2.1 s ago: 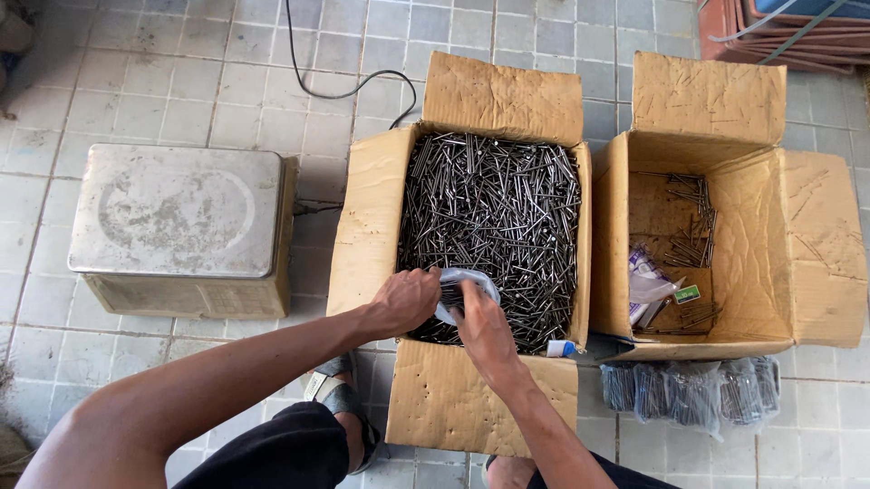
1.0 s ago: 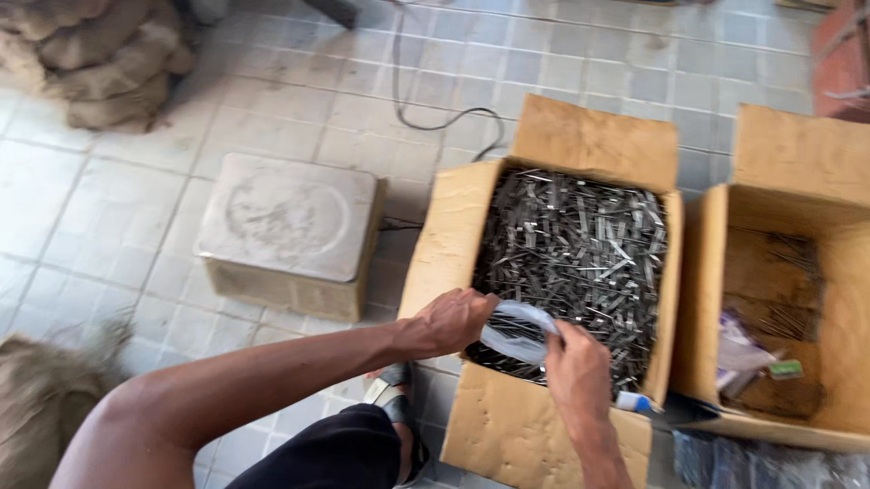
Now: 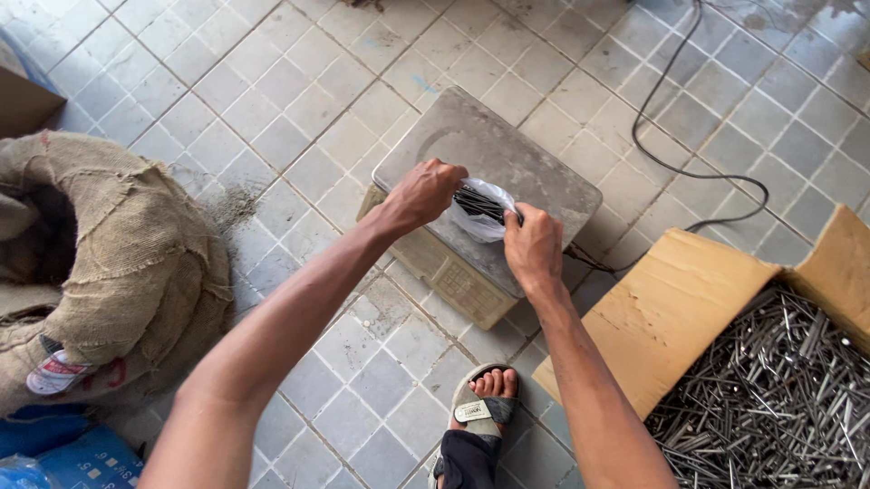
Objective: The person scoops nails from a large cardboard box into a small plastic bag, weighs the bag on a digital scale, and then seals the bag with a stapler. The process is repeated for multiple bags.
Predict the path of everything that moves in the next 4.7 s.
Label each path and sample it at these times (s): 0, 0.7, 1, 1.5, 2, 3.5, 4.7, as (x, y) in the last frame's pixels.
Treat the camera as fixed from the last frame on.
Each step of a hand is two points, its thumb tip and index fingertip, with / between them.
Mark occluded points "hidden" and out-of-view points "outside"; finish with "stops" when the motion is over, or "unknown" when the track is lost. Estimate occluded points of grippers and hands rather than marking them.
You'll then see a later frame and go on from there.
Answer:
small clear plastic bag of nails: (483, 211) (483, 211) (483, 211) (484, 211) (483, 211) outside outside
left hand: (459, 188)/(461, 189) (461, 192)/(461, 172) (459, 193)/(458, 175) (465, 194)/(460, 180) (462, 200)/(456, 189) outside outside
right hand: (509, 211)/(511, 208) (505, 218)/(531, 210) (505, 218)/(530, 210) (502, 216)/(524, 211) (493, 212)/(511, 221) outside outside

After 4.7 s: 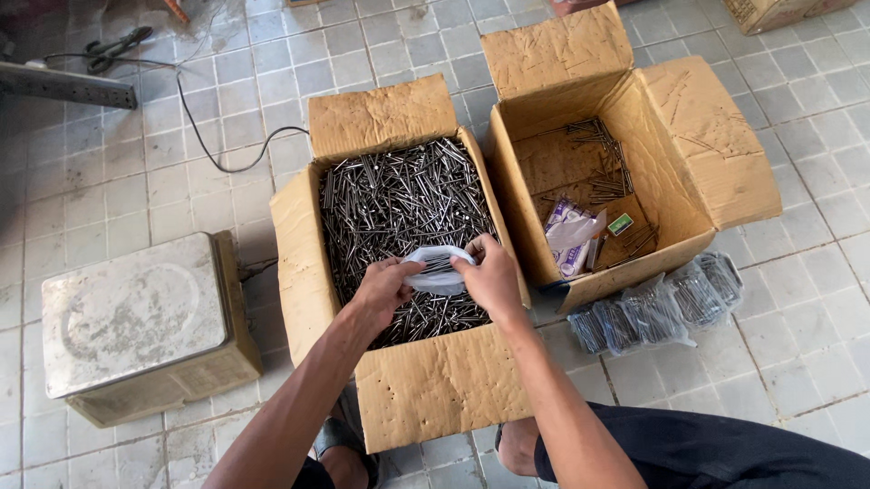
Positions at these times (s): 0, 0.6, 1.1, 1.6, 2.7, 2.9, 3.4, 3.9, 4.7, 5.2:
small clear plastic bag of nails: (438, 270) (436, 272) (432, 262) (430, 261) (439, 253) (443, 253) (444, 255) (443, 255) (446, 255) (442, 247)
left hand: (423, 266)/(416, 269) (422, 254)/(416, 255) (386, 238)/(393, 228) (368, 224)/(394, 212) (422, 272)/(421, 236) (428, 260)/(424, 254) (415, 240)/(421, 238) (427, 252)/(426, 248) (427, 267)/(421, 245) (417, 252)/(419, 259)
right hand: (451, 262)/(463, 258) (462, 254)/(463, 262) (470, 252)/(476, 248) (501, 226)/(475, 231) (453, 256)/(465, 240) (476, 250)/(476, 243) (457, 262)/(468, 239) (469, 254)/(474, 246) (458, 275)/(480, 237) (459, 259)/(462, 258)

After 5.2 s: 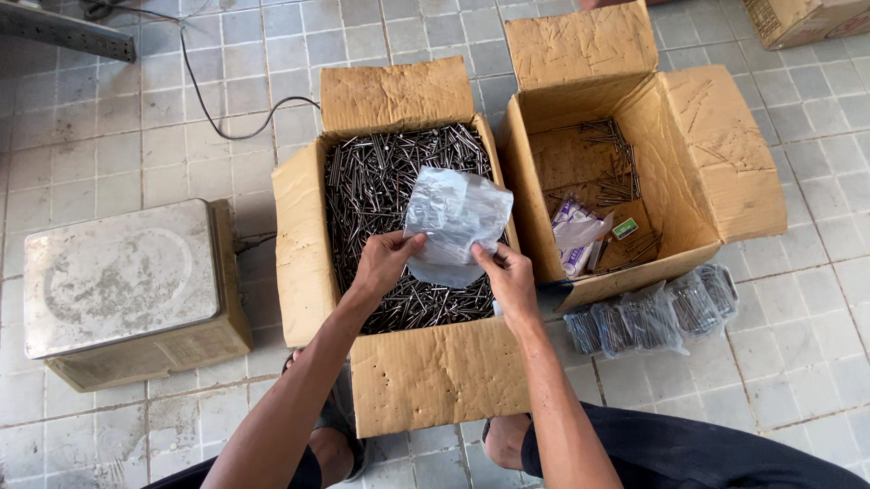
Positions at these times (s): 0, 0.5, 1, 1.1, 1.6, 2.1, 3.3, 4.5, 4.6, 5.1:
small clear plastic bag of nails: (453, 234) (451, 255) (455, 237) (454, 267) (452, 247) (446, 257) (448, 254) (452, 253) stops
left hand: (427, 237)/(428, 245) (419, 261)/(430, 256) (429, 269)/(427, 243) (419, 257)/(427, 248) (392, 204)/(418, 235) (422, 246)/(427, 223) (428, 243)/(429, 238) (447, 245)/(454, 221) (446, 234)/(445, 237) (440, 223)/(442, 228)
right hand: (470, 248)/(472, 247) (473, 260)/(470, 255) (465, 271)/(473, 251) (470, 273)/(465, 251) (529, 218)/(481, 234) (470, 259)/(468, 231) (470, 249)/(471, 242) (461, 240)/(457, 235) (463, 240)/(459, 233) (471, 229)/(470, 227)

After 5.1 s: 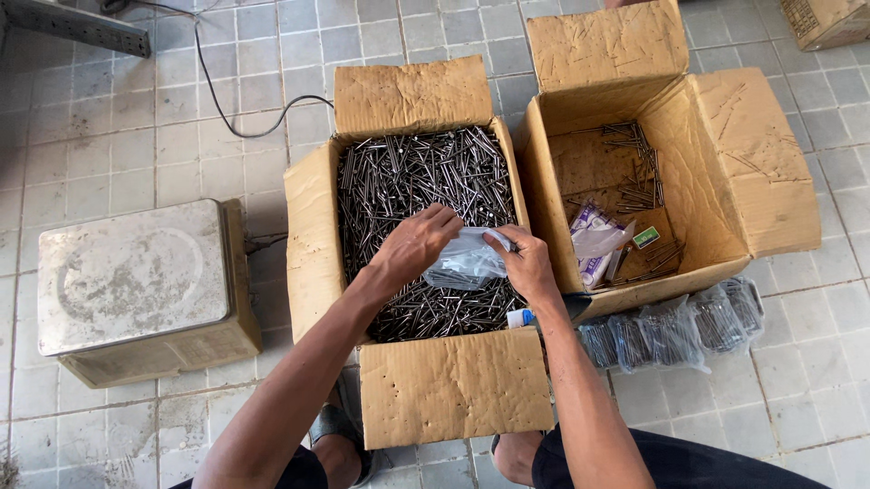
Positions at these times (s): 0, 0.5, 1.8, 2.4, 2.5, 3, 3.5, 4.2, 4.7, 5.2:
left hand: (452, 232)/(454, 237) (464, 234)/(465, 246) (455, 237)/(466, 246) (451, 235)/(466, 248) (451, 236)/(468, 249) (456, 265)/(448, 229) (455, 240)/(443, 244) (442, 270)/(464, 239) (457, 260)/(446, 255) (457, 252)/(455, 246)
right hand: (485, 239)/(483, 236) (470, 251)/(474, 229) (462, 265)/(467, 268) (456, 266)/(459, 247) (462, 264)/(459, 247) (460, 264)/(468, 265) (459, 256)/(465, 258) (463, 250)/(465, 258) (465, 253)/(460, 247) (464, 266)/(465, 247)

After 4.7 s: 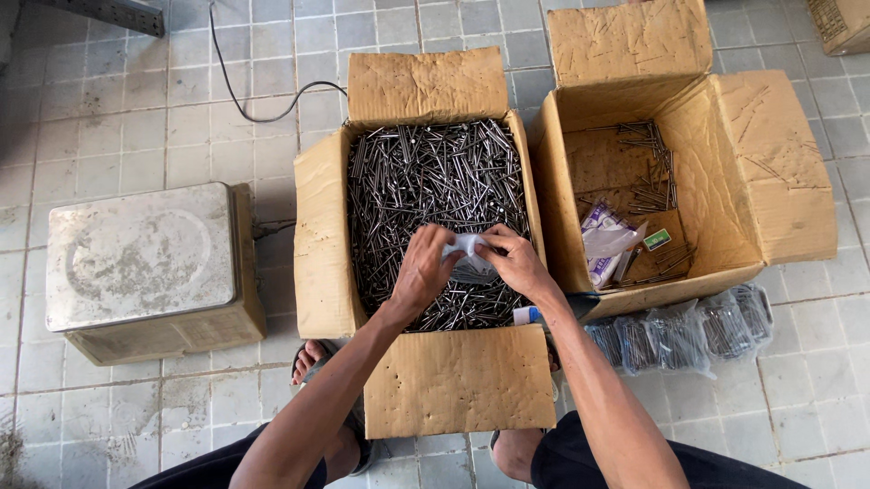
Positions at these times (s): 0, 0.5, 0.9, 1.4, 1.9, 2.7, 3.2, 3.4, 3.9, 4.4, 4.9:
left hand: (466, 254)/(455, 249) (466, 246)/(464, 240) (460, 250)/(464, 240) (456, 239)/(472, 242) (454, 243)/(470, 236) (444, 241)/(471, 228) (455, 247)/(472, 238) (455, 250)/(472, 240) (470, 246)/(468, 242) (469, 250)/(465, 244) (462, 242)/(469, 239)

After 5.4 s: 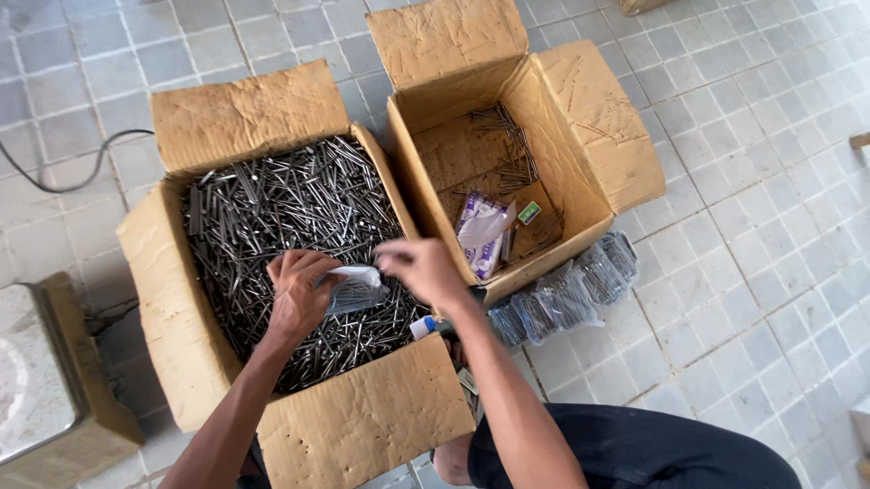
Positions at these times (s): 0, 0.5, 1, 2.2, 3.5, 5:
small orange and silver stapler: (506, 246) (511, 248) hidden (366, 273) (359, 275) (356, 277)
left hand: (342, 277)/(341, 271) (343, 284)/(348, 271) (344, 286)/(363, 273) (341, 279)/(339, 275) (350, 277)/(353, 271) (350, 276)/(348, 282)
right hand: (379, 267)/(373, 256) (504, 244)/(505, 238) (495, 243)/(512, 243) (354, 288)/(356, 275) (362, 287)/(362, 262) (362, 285)/(366, 271)

